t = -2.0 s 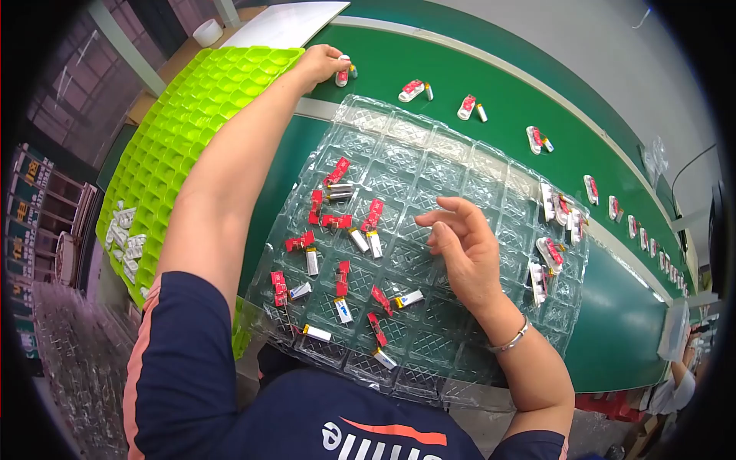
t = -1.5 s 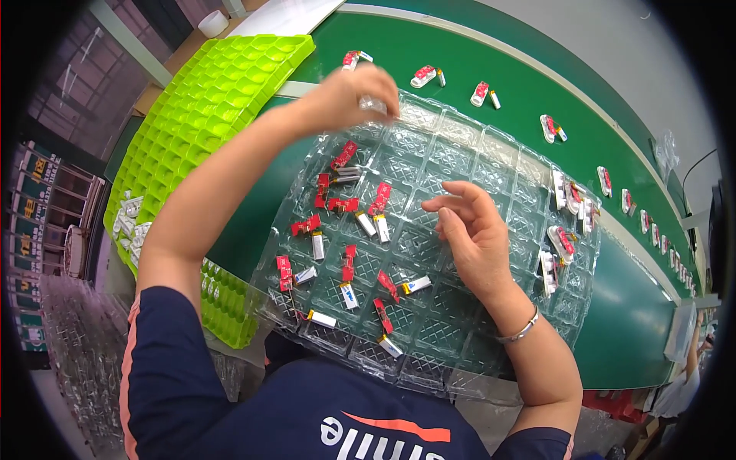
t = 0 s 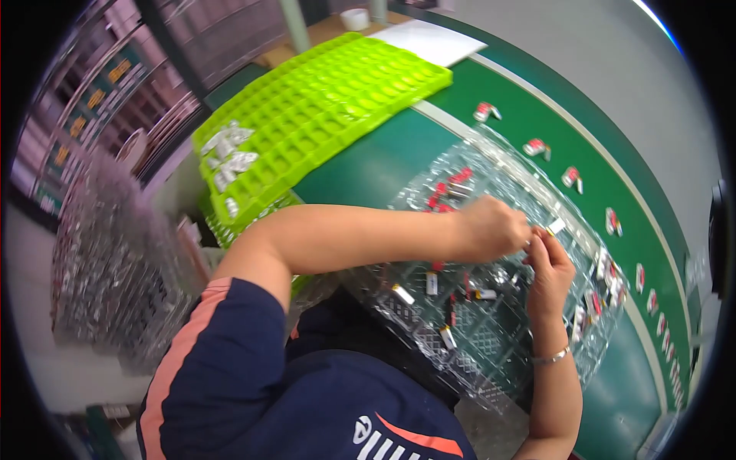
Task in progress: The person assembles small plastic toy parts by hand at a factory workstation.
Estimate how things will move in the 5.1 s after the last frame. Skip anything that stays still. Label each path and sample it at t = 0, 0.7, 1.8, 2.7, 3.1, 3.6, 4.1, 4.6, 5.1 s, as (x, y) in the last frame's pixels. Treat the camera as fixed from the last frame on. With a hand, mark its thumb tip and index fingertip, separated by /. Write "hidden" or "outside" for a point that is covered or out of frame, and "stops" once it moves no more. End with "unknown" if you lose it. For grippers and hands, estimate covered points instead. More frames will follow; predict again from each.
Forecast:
red circuit board with battery: (543, 232) (537, 226) (537, 225) (564, 229) (569, 223) (565, 220) (570, 220) (572, 217) (560, 213)
white plastic housing: hidden hidden (344, 116) (555, 203) (541, 207) (545, 209) (547, 192) (551, 193) (550, 201)
white plastic housing: hidden hidden hidden hidden (548, 209) (536, 230) (537, 246) stops
left hand: (515, 241)/(509, 236) (245, 157)/(252, 149) (349, 99)/(344, 105) (544, 214)/(538, 213) (531, 201)/(530, 208) (526, 228)/(526, 220) (526, 185)/(533, 189) (530, 204)/(541, 205) (531, 223)/(531, 220)
right hand: (535, 237)/(532, 230) (540, 236)/(536, 220) (534, 240)/(531, 223) (549, 244)/(544, 221) (555, 238)/(551, 216) (541, 238)/(551, 223) (551, 238)/(555, 221) (550, 237)/(557, 221) (542, 240)/(552, 226)

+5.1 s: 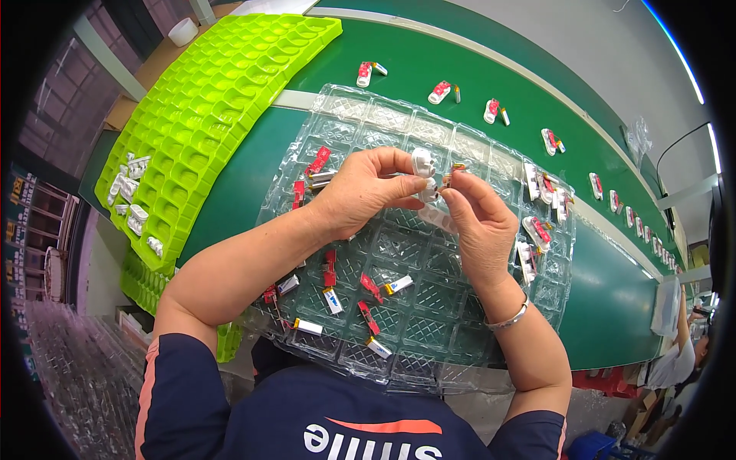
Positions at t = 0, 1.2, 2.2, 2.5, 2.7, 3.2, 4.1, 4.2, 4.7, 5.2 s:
red circuit board with battery: (450, 177) (423, 179) (367, 60) (327, 60) (333, 68) (353, 74) stops
white plastic housing: (424, 172) (412, 178) (365, 62) (325, 65) (330, 71) (351, 80) stops
white plastic housing: (435, 216) (435, 216) (435, 216) (435, 216) (435, 216) (431, 204) (425, 183) (416, 176) (405, 158) (411, 169)
red circuit board with battery: (371, 287) (371, 287) (371, 287) (371, 287) (371, 287) (371, 287) (371, 283) (371, 283) (465, 180) (458, 166)
left hand: (425, 182)/(424, 176) (421, 195)/(426, 183) (354, 50)/(364, 57) (326, 54)/(322, 56) (334, 60)/(327, 56) (440, 205)/(449, 194) (420, 161)/(436, 161) (413, 148)/(436, 153) (398, 142)/(424, 137) (410, 162)/(425, 147)
right hand: (446, 196)/(454, 174) (438, 199)/(439, 185) (433, 200)/(428, 183) (449, 195)/(442, 181) (465, 186)/(455, 172) (458, 204)/(451, 187) (375, 294)/(364, 278) (373, 291)/(367, 278) (478, 178)/(480, 180) (461, 179)/(452, 165)

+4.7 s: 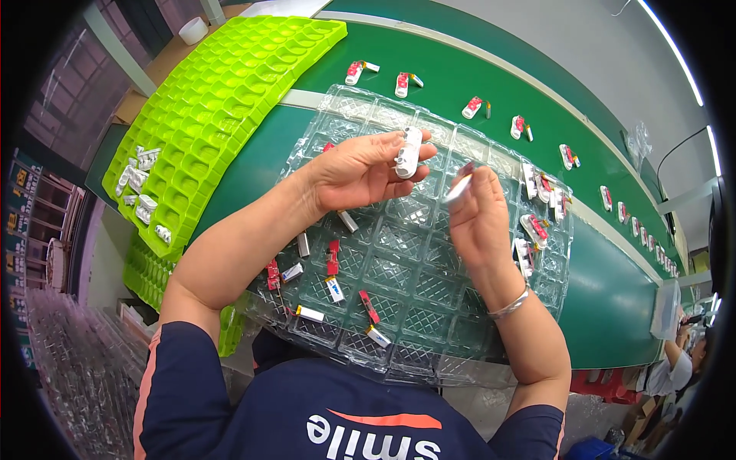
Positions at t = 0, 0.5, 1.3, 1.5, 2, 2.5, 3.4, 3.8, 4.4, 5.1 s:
white plastic housing: (408, 152) (414, 162) (419, 175) (418, 175) (417, 170) (416, 167) hidden hidden (347, 75) (347, 75)
red circuit board with battery: (465, 175) (458, 161) (433, 173) (431, 173) (429, 173) (420, 170) (338, 71) (339, 68) (349, 72) (349, 72)
red circuit board with battery: (328, 147) (328, 147) (328, 147) (328, 147) (328, 147) (328, 147) (328, 147) (328, 147) (330, 154) (407, 205)
left hand: (402, 138)/(427, 135) (413, 157)/(428, 145) (422, 189)/(419, 164) (421, 189)/(417, 165) (423, 187)/(418, 165) (422, 153)/(429, 159) (341, 61)/(339, 61) (329, 65)/(330, 62) (333, 155)/(315, 145) (403, 197)/(399, 184)
right hand: (478, 173)/(479, 175) (461, 174)/(453, 161) (444, 194)/(439, 174) (443, 194)/(437, 175) (438, 198)/(436, 173) (431, 199)/(429, 170) (422, 207)/(413, 187) (421, 209)/(412, 189) (422, 204)/(413, 186) (414, 210)/(413, 194)

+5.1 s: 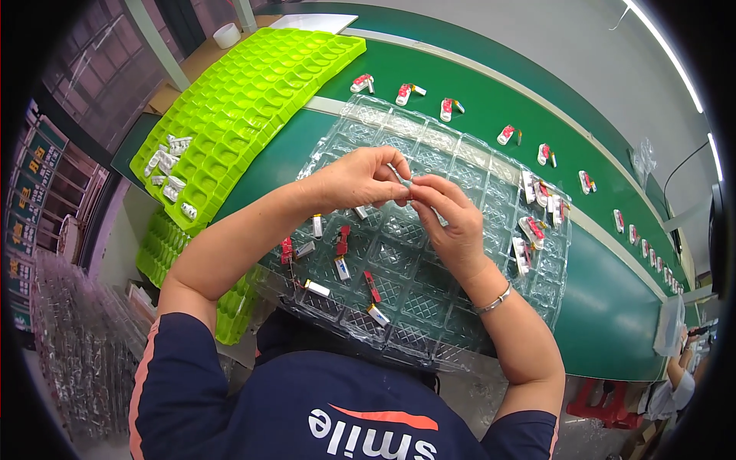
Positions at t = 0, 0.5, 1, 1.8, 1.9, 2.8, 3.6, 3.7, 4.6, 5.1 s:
red circuit board with battery: (407, 185) (420, 182) (432, 176) (438, 172) (448, 166) (474, 156) (441, 159) stops
white plastic housing: hidden hidden hidden (231, 142) (313, 145) (433, 157) (428, 160) stops
left hand: (408, 191)/(406, 181) (363, 164)/(363, 159) (175, 188)/(181, 173) (239, 149)/(224, 145) (320, 158)/(305, 149) (432, 151)/(450, 151) (431, 164)/(444, 160) (431, 164)/(444, 159) (432, 174)/(444, 165) (434, 171)/(445, 162)
right hand: (417, 203)/(416, 187) (436, 196)/(430, 183) (447, 184)/(441, 170) (450, 182)/(445, 165) (455, 176)/(454, 158) (483, 171)/(482, 161) (451, 183)/(450, 170) (451, 184)/(449, 170) (455, 184)/(450, 175) (457, 183)/(452, 171)

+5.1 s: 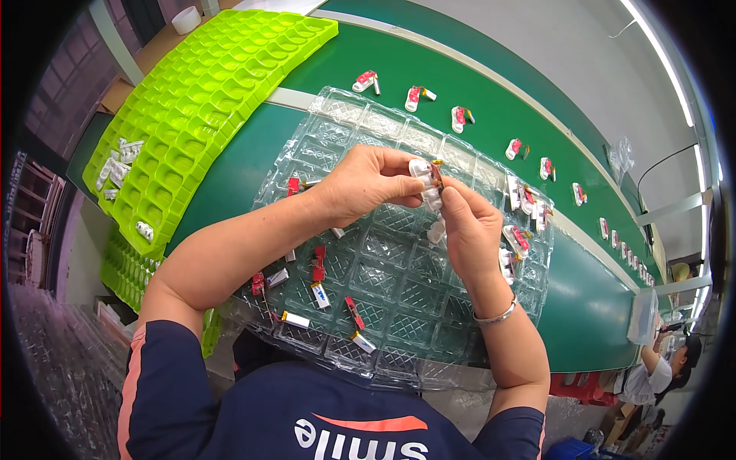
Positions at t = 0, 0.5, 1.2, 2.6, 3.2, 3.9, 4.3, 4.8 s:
red circuit board with battery: (437, 176) (432, 176) (431, 176) hidden (341, 75) stops
white plastic housing: (425, 183) (421, 181) (419, 180) hidden (341, 79) stops
white plastic housing: (437, 232) (437, 232) (437, 232) (437, 232) (453, 203) (407, 167) (400, 181) (407, 195)
red circuit board with battery: (354, 313) (354, 313) (354, 313) (354, 313) (354, 313) (448, 202) (461, 177) (435, 174)
left hand: (422, 182)/(432, 170) (420, 183)/(428, 171) (422, 184)/(430, 173) (378, 73)/(380, 64) (452, 211)/(456, 189) (402, 156)/(424, 146) (405, 169)/(421, 157) (403, 167)/(419, 184)
right hand: (446, 195)/(439, 180) (445, 197)/(440, 180) (437, 200)/(436, 185) (387, 269)/(372, 262) (388, 283)/(385, 275) (449, 210)/(445, 206) (463, 186)/(457, 185) (451, 186)/(436, 169)

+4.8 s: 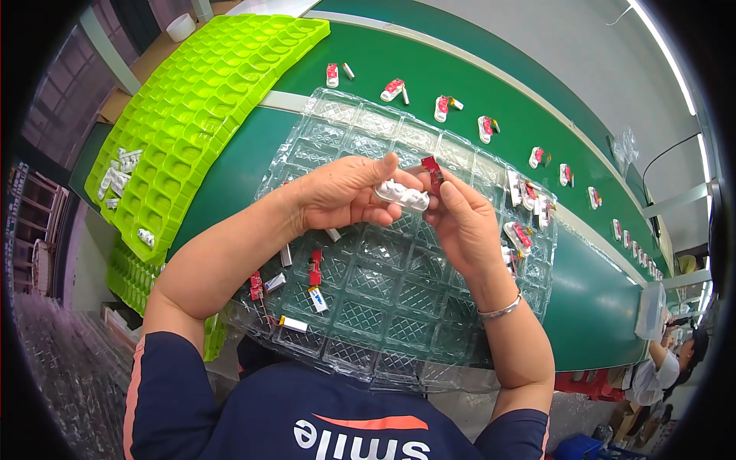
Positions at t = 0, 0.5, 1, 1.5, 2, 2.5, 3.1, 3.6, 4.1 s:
white plastic housing: (403, 195) (397, 186) (409, 186) (409, 189) (409, 190) (396, 165) (307, 69) (310, 71) (315, 73)
red circuit board with battery: (432, 172) (414, 180) (421, 180) (418, 183) (418, 183) (406, 169) (308, 63) (311, 66) (315, 70)
left hand: (399, 167)/(417, 183) (405, 190)/(407, 177) (403, 185)/(412, 168) (406, 188)/(412, 173) (405, 188)/(412, 173) (406, 182)/(414, 153) (310, 61)/(310, 59) (325, 69)/(325, 54) (311, 226)/(316, 202)
right hand: (449, 185)/(434, 167) (427, 202)/(420, 181) (433, 199)/(426, 179) (433, 202)/(425, 183) (433, 203)/(424, 186) (408, 221)/(409, 181) (396, 231)/(391, 195) (401, 228)/(394, 197) (397, 225)/(389, 199)

